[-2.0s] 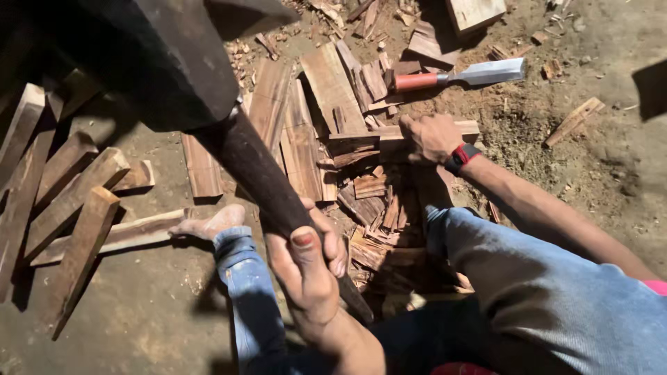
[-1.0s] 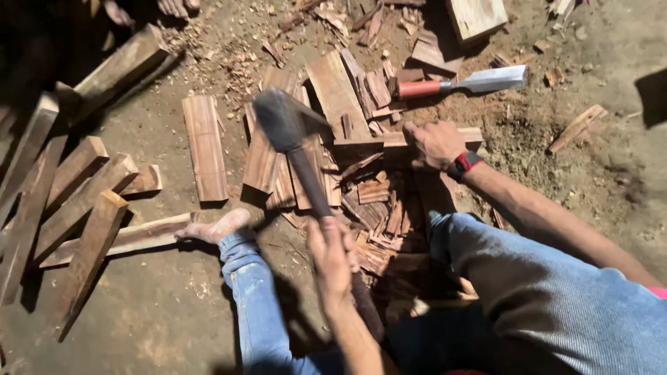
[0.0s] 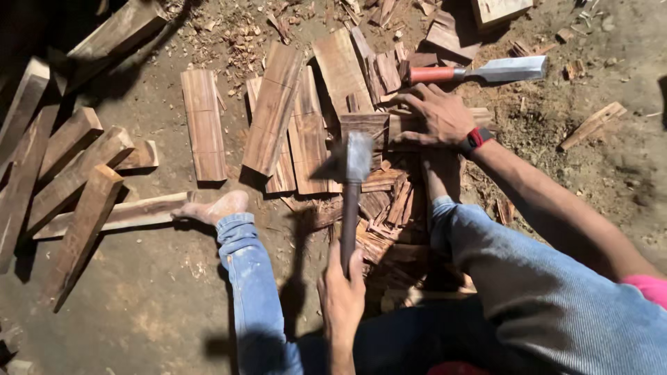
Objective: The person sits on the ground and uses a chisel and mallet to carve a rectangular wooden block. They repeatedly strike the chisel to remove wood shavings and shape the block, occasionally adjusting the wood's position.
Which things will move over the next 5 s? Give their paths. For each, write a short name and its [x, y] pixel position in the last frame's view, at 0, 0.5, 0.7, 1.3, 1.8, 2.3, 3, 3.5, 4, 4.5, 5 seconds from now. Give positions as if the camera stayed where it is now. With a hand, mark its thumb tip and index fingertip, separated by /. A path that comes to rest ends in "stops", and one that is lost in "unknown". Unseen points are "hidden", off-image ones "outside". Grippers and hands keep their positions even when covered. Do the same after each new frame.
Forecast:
adze with dark wooden handle: [353, 193] [382, 232] [382, 231] [336, 156] [338, 137] [318, 133] [362, 145] [364, 147] [361, 146] [355, 148] [358, 151]
notched rectangular wooden block: [416, 130] [415, 128] [415, 128] [426, 132] stops
left hand: [357, 254]/[347, 243] [381, 282]/[365, 267] [383, 277]/[372, 269] [348, 221]/[359, 214] [349, 205]/[359, 197] [337, 205]/[348, 196] [370, 186]/[375, 188] [371, 187]/[377, 191] [367, 184]/[372, 190] stops
right hand: [394, 139]/[393, 91] [396, 66]/[410, 66] [392, 137]/[402, 97] [418, 128]/[406, 105] [411, 144]/[406, 107] [414, 147]/[411, 111] [414, 142]/[410, 103] [417, 131]/[407, 108] [412, 148]/[409, 102] [416, 138]/[408, 107] [415, 155]/[414, 106]

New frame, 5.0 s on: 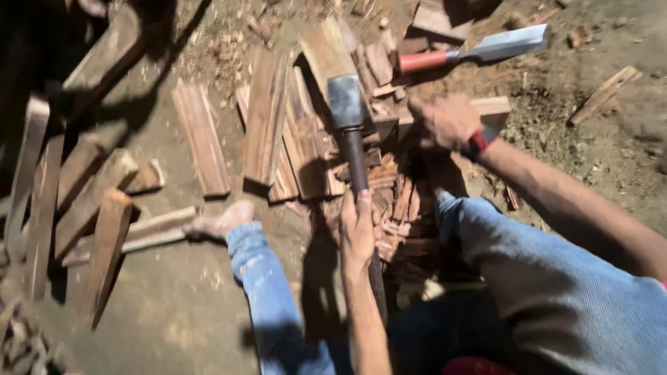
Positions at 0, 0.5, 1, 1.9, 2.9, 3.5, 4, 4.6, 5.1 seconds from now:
adze with dark wooden handle: [354, 148] [356, 150] [357, 151] [352, 161] [342, 131] [357, 144] [342, 140] [372, 147] [356, 141]
left hand: [365, 183]/[373, 186] [369, 189]/[376, 189] [365, 189]/[374, 186] [361, 207]/[369, 207] [366, 204]/[373, 199] [372, 194]/[381, 196] [367, 196]/[375, 194] [381, 194]/[386, 197] [376, 191]/[379, 184]

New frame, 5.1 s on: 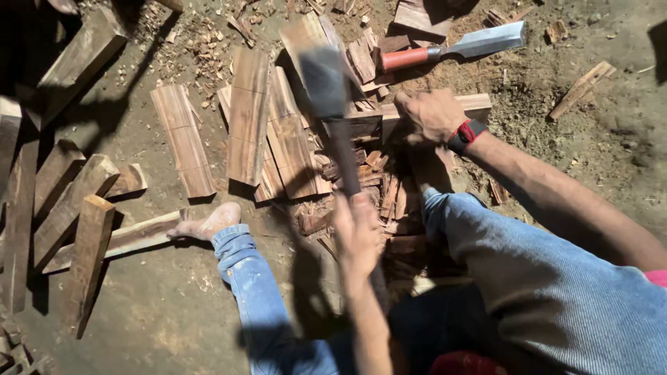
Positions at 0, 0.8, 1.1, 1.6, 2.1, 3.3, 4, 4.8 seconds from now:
adze with dark wooden handle: [341, 140] [321, 137] [354, 142] [341, 137] [313, 134] [343, 153] [355, 226] [363, 233]
left hand: [361, 189]/[365, 183] [347, 195]/[355, 201] [371, 189]/[377, 191] [360, 192]/[365, 198] [339, 204]/[350, 198] [350, 191]/[355, 195] [357, 274]/[340, 269] [369, 275]/[354, 271]
right hand: [400, 146]/[399, 95] [401, 141]/[402, 100] [397, 142]/[396, 98] [400, 143]/[399, 98] [401, 142]/[397, 95] [402, 146]/[404, 100] [401, 143]/[367, 106] [391, 131]/[379, 80]

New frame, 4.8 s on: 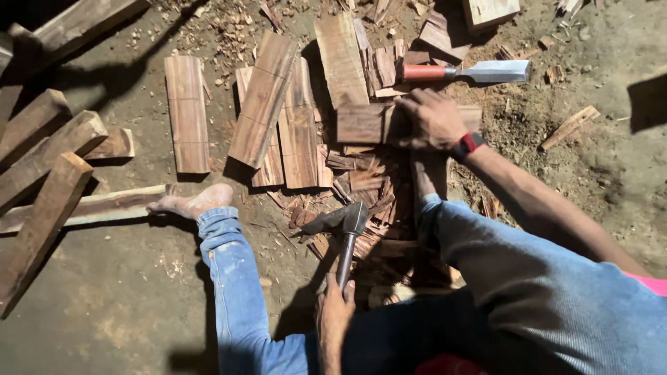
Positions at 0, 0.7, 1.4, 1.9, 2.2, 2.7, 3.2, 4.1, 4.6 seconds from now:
adze with dark wooden handle: [350, 240] [350, 236] [350, 237] [353, 239] [352, 238] [352, 239] [313, 249] [295, 227] [380, 226]
chisel with orange handle: [459, 73] [432, 50] [349, 100] [349, 98] [338, 97] [353, 96] [349, 137] [434, 54] [428, 71]
left hand: [351, 281]/[335, 276] [363, 250]/[362, 246] [364, 248]/[363, 243] [364, 250]/[364, 243] [365, 248]/[360, 247] [365, 250]/[364, 243] [332, 266]/[319, 264] [333, 239]/[323, 234] [391, 244]/[377, 230]
right hand: [395, 143]/[392, 95] [420, 55]/[408, 33] [330, 127]/[334, 93] [326, 113]/[338, 99] [325, 122]/[334, 85] [334, 105]/[342, 84] [348, 151]/[331, 114] [386, 55]/[369, 38] [401, 143]/[399, 96]

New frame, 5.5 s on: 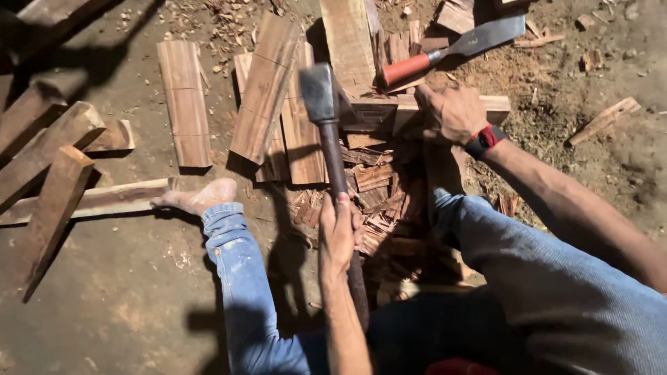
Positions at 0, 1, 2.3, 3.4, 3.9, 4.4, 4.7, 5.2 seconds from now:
adze with dark wooden handle: [330, 141] [333, 118] [354, 141] [356, 131] [366, 131] [353, 134] [350, 139] [366, 212]
left hand: [342, 196]/[352, 199] [344, 189]/[352, 195] [366, 185]/[375, 188] [366, 186]/[373, 192] [374, 187]/[379, 189] [357, 188]/[361, 192] [352, 188]/[356, 194] [366, 266]/[348, 255]
right hand: [421, 134]/[419, 81] [416, 135]/[418, 83] [415, 133]/[422, 88] [411, 131]/[415, 81] [410, 131]/[411, 82] [411, 135]/[416, 89] [413, 127]/[413, 81] [409, 134]/[397, 79]

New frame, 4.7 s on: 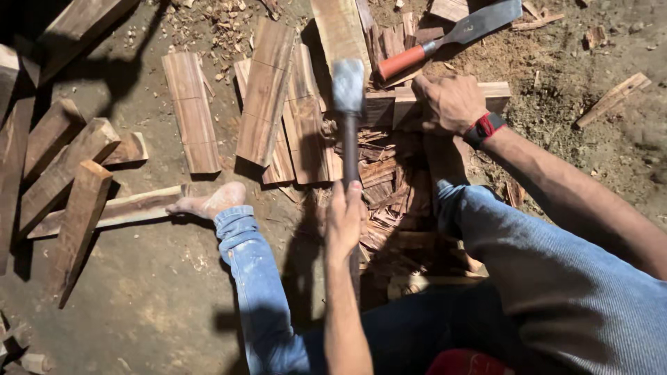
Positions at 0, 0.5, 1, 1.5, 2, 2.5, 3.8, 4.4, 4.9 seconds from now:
adze with dark wooden handle: [350, 135] [373, 206] [385, 216] [377, 210] [373, 141] [369, 140] [379, 213] stops
notched rectangular wooden block: [422, 105] [422, 100] [423, 98] [419, 100] [412, 103] [413, 105] [408, 104] stops
chisel with orange handle: [441, 43] [441, 43] [441, 43] [441, 43] [441, 43] [441, 43] [441, 43] [438, 35] [339, 113]
left hand: [355, 184]/[360, 189] [376, 260]/[357, 250] [395, 268]/[379, 257] [386, 257]/[373, 245] [380, 177]/[388, 183] [378, 176]/[387, 179] [385, 260]/[367, 247] [395, 249]/[382, 229] [398, 244]/[391, 228]
right hand: [415, 119]/[411, 72] [411, 126]/[396, 71] [399, 102]/[384, 88] [425, 107]/[421, 63] [418, 104]/[402, 67] [413, 120]/[409, 71] [407, 134]/[390, 89] [399, 40]/[370, 31] [342, 137]/[326, 108]

